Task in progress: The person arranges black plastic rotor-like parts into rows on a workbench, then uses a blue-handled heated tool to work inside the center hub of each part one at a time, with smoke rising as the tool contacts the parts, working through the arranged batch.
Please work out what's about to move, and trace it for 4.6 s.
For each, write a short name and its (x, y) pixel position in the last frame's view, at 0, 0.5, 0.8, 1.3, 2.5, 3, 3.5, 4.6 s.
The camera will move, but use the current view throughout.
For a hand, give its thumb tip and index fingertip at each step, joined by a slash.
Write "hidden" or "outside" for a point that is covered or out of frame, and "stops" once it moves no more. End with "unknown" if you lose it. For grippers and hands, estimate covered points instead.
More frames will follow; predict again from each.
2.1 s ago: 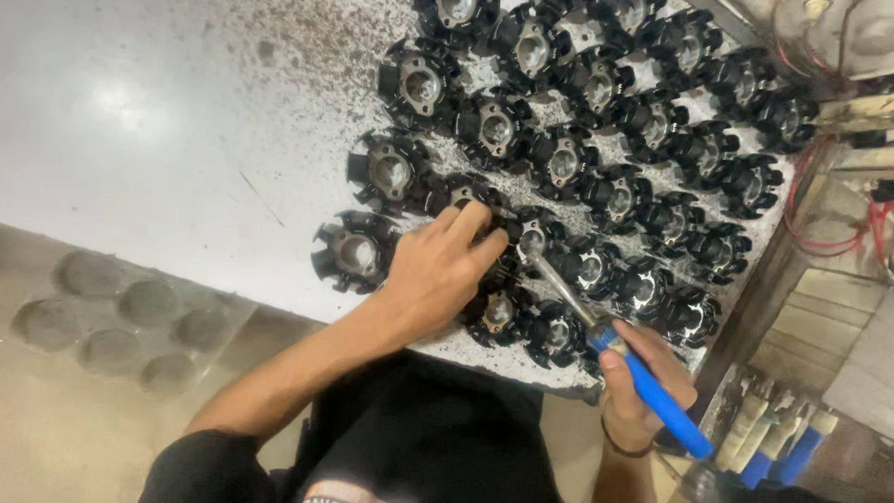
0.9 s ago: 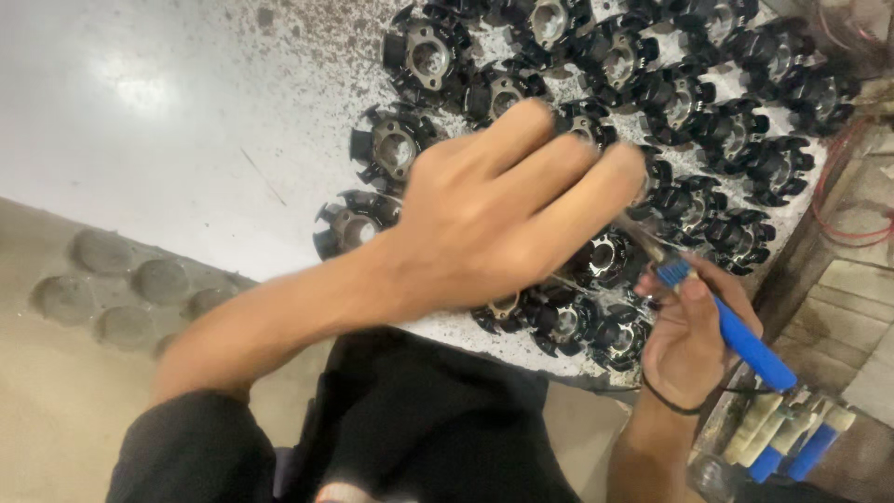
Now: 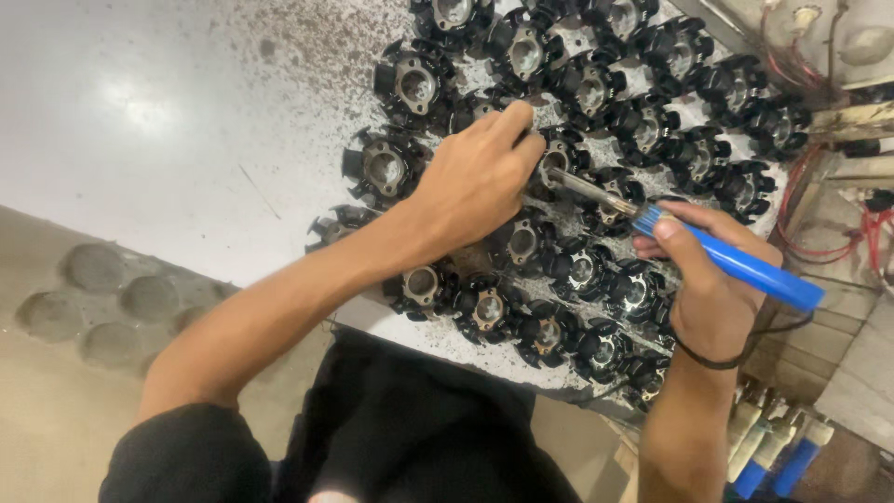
blue-handled soldering iron: (670, 232) (554, 442) (556, 441) (564, 437) (528, 401) (523, 398) (552, 386) (517, 375)
thin solder wire: (399, 312) (347, 321) (346, 321) (350, 325) hidden hidden hidden hidden
left hand: (512, 174)/(521, 160) (434, 342)/(460, 309) (439, 350)/(458, 316) (453, 355)/(468, 327) (383, 331)/(393, 302) (387, 330)/(397, 298) (364, 266)/(379, 226) (378, 318)/(390, 288)
right hand: (672, 236)/(671, 215) (555, 452)/(572, 424) (556, 461)/(568, 421) (562, 449)/(579, 419) (528, 413)/(540, 374) (531, 424)/(545, 385) (559, 399)/(573, 372) (512, 390)/(515, 386)

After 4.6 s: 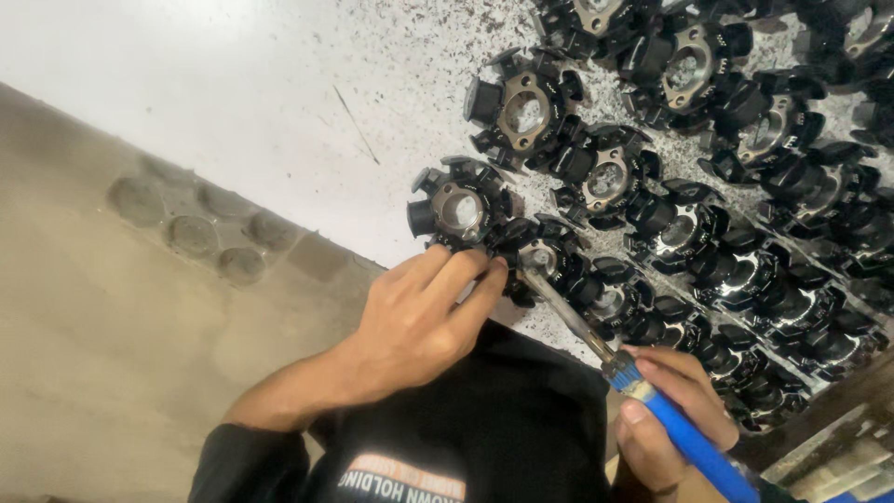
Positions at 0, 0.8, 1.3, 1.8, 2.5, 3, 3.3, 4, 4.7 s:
blue-handled soldering iron: (631, 383) (632, 380) (646, 376) (637, 378) (684, 356) (670, 351) (783, 340) (786, 258) outside
thin solder wire: hidden (386, 275) (366, 298) (379, 272) (399, 234) (412, 230) (650, 248) (394, 244) (391, 239)
left hand: (478, 290)/(500, 260) (488, 311)/(509, 258) (490, 304)/(507, 262) (493, 304)/(513, 261) (545, 221)/(566, 185) (557, 222)/(573, 198) (606, 192)/(598, 145) (628, 108)/(633, 96) outside
right hand: (618, 395)/(631, 400) (623, 393)/(635, 399) (638, 403)/(647, 391) (636, 406)/(646, 393) (695, 367)/(694, 370) (665, 363)/(683, 347) (802, 351)/(802, 328) (792, 266)/(859, 264) outside

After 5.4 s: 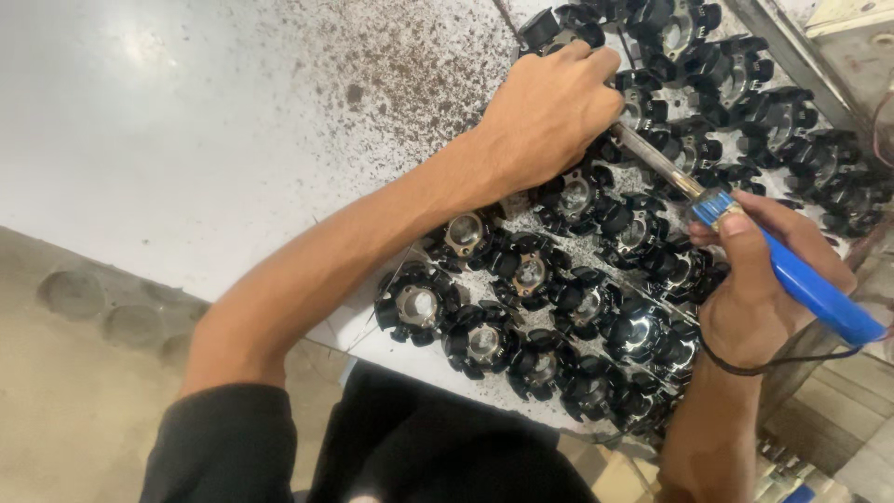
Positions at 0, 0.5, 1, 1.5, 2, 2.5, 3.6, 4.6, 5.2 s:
blue-handled soldering iron: (731, 221) (737, 204) (781, 142) (777, 140) (799, 119) (753, 82) (748, 29) (674, 162) (687, 133)
thin solder wire: (387, 291) (392, 281) (434, 205) (427, 213) (429, 215) (415, 192) (402, 227) (359, 294) (346, 300)
left hand: (594, 123)/(585, 117) (592, 122)/(606, 106) outside (621, 41)/(638, 27) (637, 45)/(649, 32) outside outside (507, 68)/(523, 60) (535, 71)/(529, 61)
right hand: (738, 215)/(739, 201) (755, 198)/(751, 183) (790, 148)/(800, 125) (785, 141)/(792, 120) (806, 106)/(790, 101) (764, 84)/(767, 60) (761, 3)/(750, 10) (673, 163)/(684, 133) (689, 120)/(692, 101)

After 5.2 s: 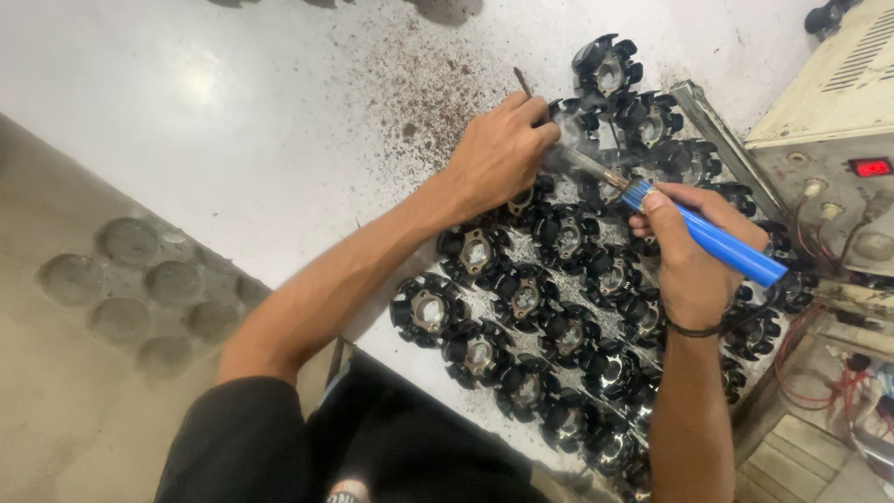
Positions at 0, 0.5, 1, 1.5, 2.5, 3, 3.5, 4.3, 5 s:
blue-handled soldering iron: (657, 205) (691, 241) (599, 290) (604, 276) (556, 358) (531, 353) (514, 410) (498, 424) (535, 379)
left hand: (543, 148)/(539, 141) (495, 155)/(505, 152) (473, 205)/(492, 195) (488, 202)/(499, 193) (425, 263)/(448, 255) (442, 271)/(456, 258) (352, 313)/(375, 301) (386, 340)/(406, 321) (357, 361)/(383, 354)
right hand: (658, 195)/(661, 183) (699, 235)/(690, 218) (605, 293)/(610, 271) (603, 273)/(610, 254) (556, 361)/(568, 341) (522, 355)/(540, 330) (522, 418)/(534, 390) (496, 441)/(511, 408) (567, 396)/(537, 360)

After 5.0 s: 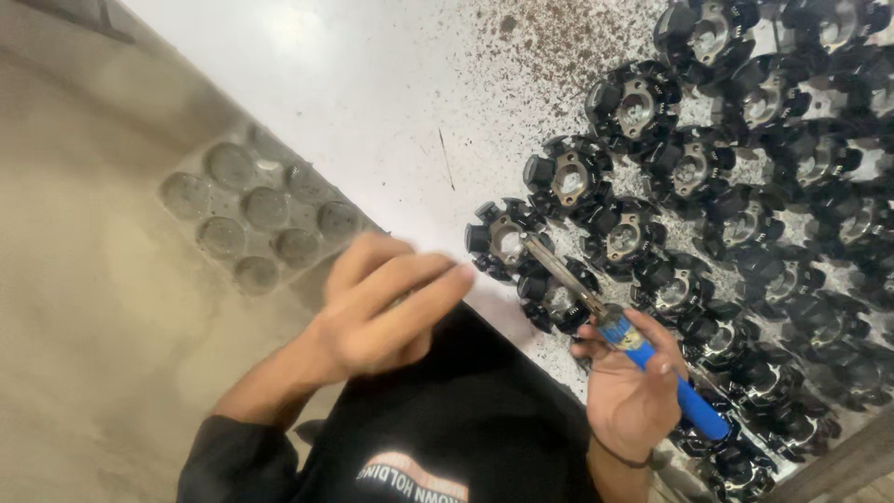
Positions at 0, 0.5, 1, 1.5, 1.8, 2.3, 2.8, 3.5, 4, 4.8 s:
blue-handled soldering iron: (623, 335) (586, 342) (599, 327) (601, 330) (599, 332) (601, 329) (646, 285) (649, 279) (646, 279) (655, 278)
left hand: (431, 279)/(461, 270) (465, 269)/(479, 244) (457, 274)/(480, 242) (467, 279)/(477, 244) (464, 280)/(476, 244) (465, 264)/(480, 240) (532, 177)/(551, 158) (529, 194)/(534, 179) (522, 191)/(537, 173) (521, 185)/(533, 169)
right hand: (662, 359)/(628, 316) (586, 352)/(593, 319) (599, 341)/(599, 301) (605, 345)/(597, 300) (605, 344)/(599, 301) (610, 346)/(603, 303) (651, 293)/(649, 255) (653, 288)/(645, 251) (656, 289)/(649, 251) (668, 286)/(666, 245)

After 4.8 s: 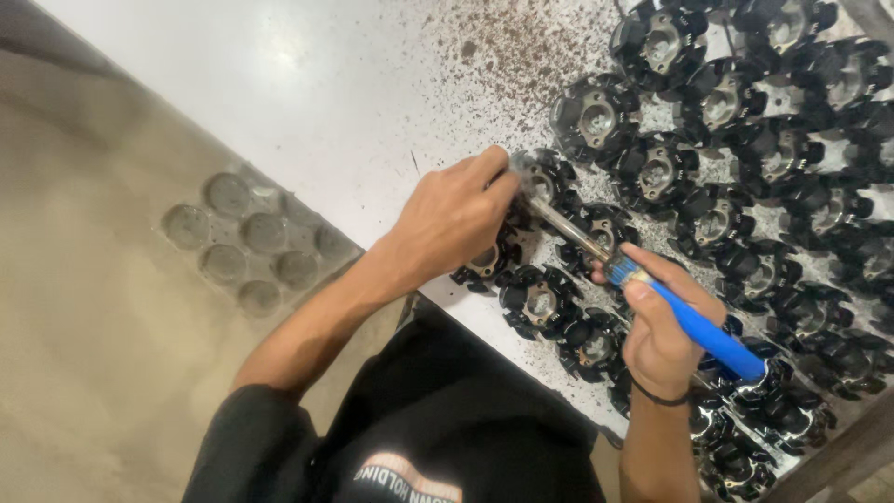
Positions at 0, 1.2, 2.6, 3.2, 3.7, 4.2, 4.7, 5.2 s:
blue-handled soldering iron: (634, 279) (675, 211) (777, 156) (727, 135) (738, 127) (734, 132) (768, 130) (777, 56)
thin solder wire: hidden (408, 284) (427, 271) hidden hidden hidden hidden hidden
left hand: (497, 198)/(507, 182) (552, 116)/(569, 110) (710, 41)/(739, 36) (609, 34)/(619, 33) (606, 32)/(609, 30) (605, 36)/(609, 39) (629, 27)/(624, 27) outside
right hand: (647, 286)/(643, 246) (676, 211)/(670, 177) (783, 153)/(785, 115) (733, 136)/(725, 104) (742, 123)/(729, 93) (730, 131)/(726, 99) (784, 120)/(776, 85) (783, 46)/(785, 13)

